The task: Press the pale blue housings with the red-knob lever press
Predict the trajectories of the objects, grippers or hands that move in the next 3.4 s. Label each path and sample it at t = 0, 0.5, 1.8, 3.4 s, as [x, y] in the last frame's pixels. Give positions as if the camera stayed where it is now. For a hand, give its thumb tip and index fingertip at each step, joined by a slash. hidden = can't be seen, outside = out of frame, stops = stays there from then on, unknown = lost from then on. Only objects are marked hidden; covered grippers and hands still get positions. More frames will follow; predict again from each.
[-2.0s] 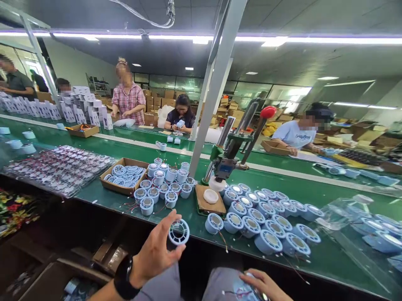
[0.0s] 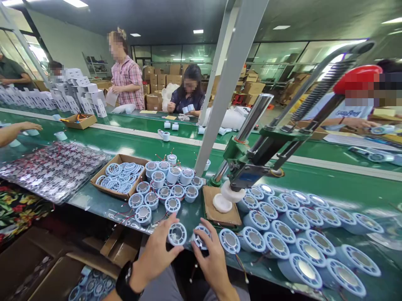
pale blue housing with wires: [201, 237] [208, 242] [203, 235] [227, 200]
pale blue spoked ring cover: [177, 234] [186, 228] [200, 234] hidden
left hand: [174, 242]/[178, 217] [184, 236]/[187, 214] [193, 230]/[190, 214] [229, 208]/[219, 182]
right hand: [195, 238]/[192, 230] [203, 248]/[206, 232] [199, 244]/[203, 224] unknown

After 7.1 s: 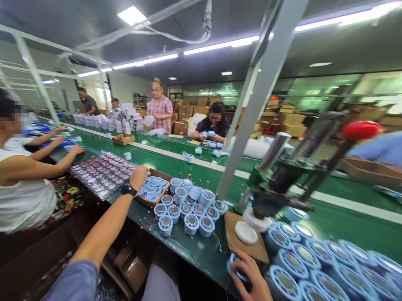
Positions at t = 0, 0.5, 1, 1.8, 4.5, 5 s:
pale blue housing with wires: [237, 268] [248, 280] [242, 272] [239, 273] outside outside
pale blue spoked ring cover: [146, 174] [214, 255] [238, 267] [237, 271] outside outside
pale blue housing with wires: [315, 220] [315, 220] [315, 220] [315, 220] [315, 220] [388, 237]
left hand: [154, 171]/[152, 170] [197, 250]/[211, 254] [230, 274]/[233, 244] [233, 283]/[231, 256] unknown
right hand: [234, 270]/[229, 269] [240, 279]/[239, 265] [239, 281]/[243, 256] [245, 292]/[245, 256] outside [385, 234]/[397, 231]

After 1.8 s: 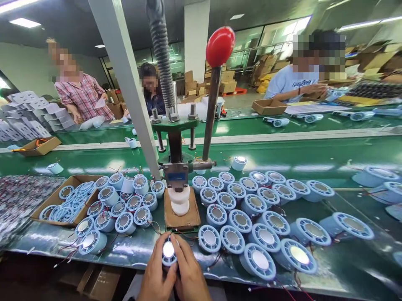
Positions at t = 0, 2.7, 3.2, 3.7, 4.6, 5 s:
pale blue housing with wires: [169, 253] [392, 263] [314, 233] stops
pale blue spoked ring cover: [169, 251] [401, 260] [317, 231] stops
pale blue housing with wires: [239, 163] [239, 163] [267, 158] [277, 152] [174, 248] [172, 248]
pale blue spoked ring cover: hidden hidden hidden [163, 241] [167, 249] [167, 248]
right hand: [178, 264]/[170, 236] [369, 244]/[387, 230] [265, 157]/[271, 152] [264, 143]/[267, 143] [174, 260]/[171, 235] [171, 256]/[169, 237]

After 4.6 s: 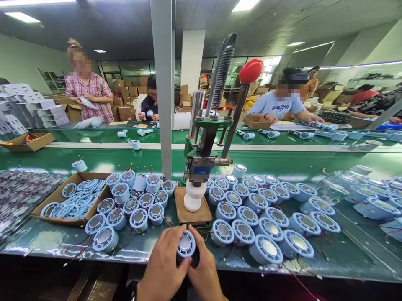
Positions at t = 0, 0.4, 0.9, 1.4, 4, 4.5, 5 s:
pale blue housing with wires: [185, 246] [184, 246] [184, 246] [184, 246] [356, 237] [300, 224] hidden
pale blue spoked ring cover: [185, 243] [183, 244] [183, 245] [184, 246] [362, 234] [303, 221] hidden
pale blue housing with wires: [239, 171] [239, 171] [239, 171] [239, 171] [239, 171] [292, 161] [269, 151]
right hand: [190, 255]/[188, 230] [188, 251]/[187, 231] [190, 253]/[192, 227] [191, 258]/[183, 230] [360, 234]/[385, 225] [274, 162]/[279, 158] [269, 159]/[264, 151]

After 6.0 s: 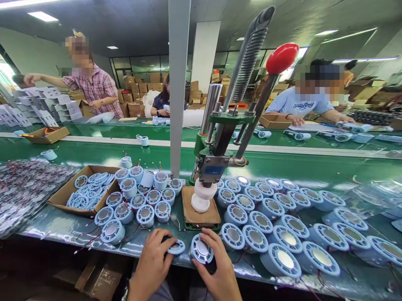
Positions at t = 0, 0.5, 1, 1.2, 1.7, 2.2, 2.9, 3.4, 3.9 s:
red-knob press lever: [282, 59] [282, 59] [282, 59] [282, 59] [282, 59] [282, 59] [278, 60] [298, 62] [321, 65]
pale blue housing with wires: [202, 249] [192, 246] [187, 247] [188, 247] [185, 246] [185, 247] [190, 198] [199, 204] [200, 205]
pale blue spoked ring cover: [175, 247] [180, 242] [179, 239] [188, 245] [185, 244] [185, 245] [190, 196] hidden hidden
pale blue housing with wires: [163, 211] [163, 211] [163, 211] [163, 211] [163, 211] [163, 211] [163, 211] [163, 211] [177, 231]
left hand: [170, 249]/[179, 240] [173, 246]/[187, 229] [181, 253]/[177, 223] [181, 263]/[186, 218] [179, 265]/[185, 221] [185, 260]/[185, 222] [197, 209]/[195, 189] [196, 219]/[194, 191] [175, 248]/[187, 234]
right hand: [197, 255]/[197, 237] [189, 253]/[185, 238] [189, 253]/[190, 232] [191, 254]/[198, 227] [187, 251]/[200, 228] [183, 251]/[198, 227] [299, 26]/[280, 42] unknown

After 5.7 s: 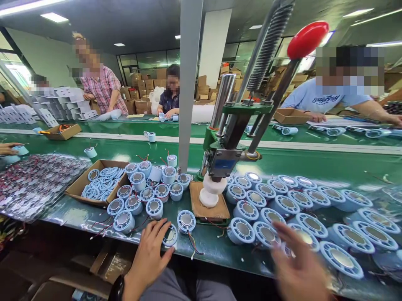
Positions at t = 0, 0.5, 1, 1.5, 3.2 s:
red-knob press lever: [308, 40] [308, 40] [308, 40] [308, 40] [361, 42]
pale blue housing with wires: [186, 222] [199, 241] [211, 246] [194, 235] [208, 197]
pale blue spoked ring cover: [170, 236] [176, 238] [181, 226] [195, 231] hidden
left hand: [167, 244]/[170, 224] [169, 247]/[175, 221] [179, 234]/[178, 210] [190, 243]/[195, 207] [200, 211]/[197, 185]
right hand: [272, 242]/[273, 217] [198, 244]/[195, 225] [206, 247]/[211, 228] [199, 239]/[203, 215] [325, 54]/[327, 22]

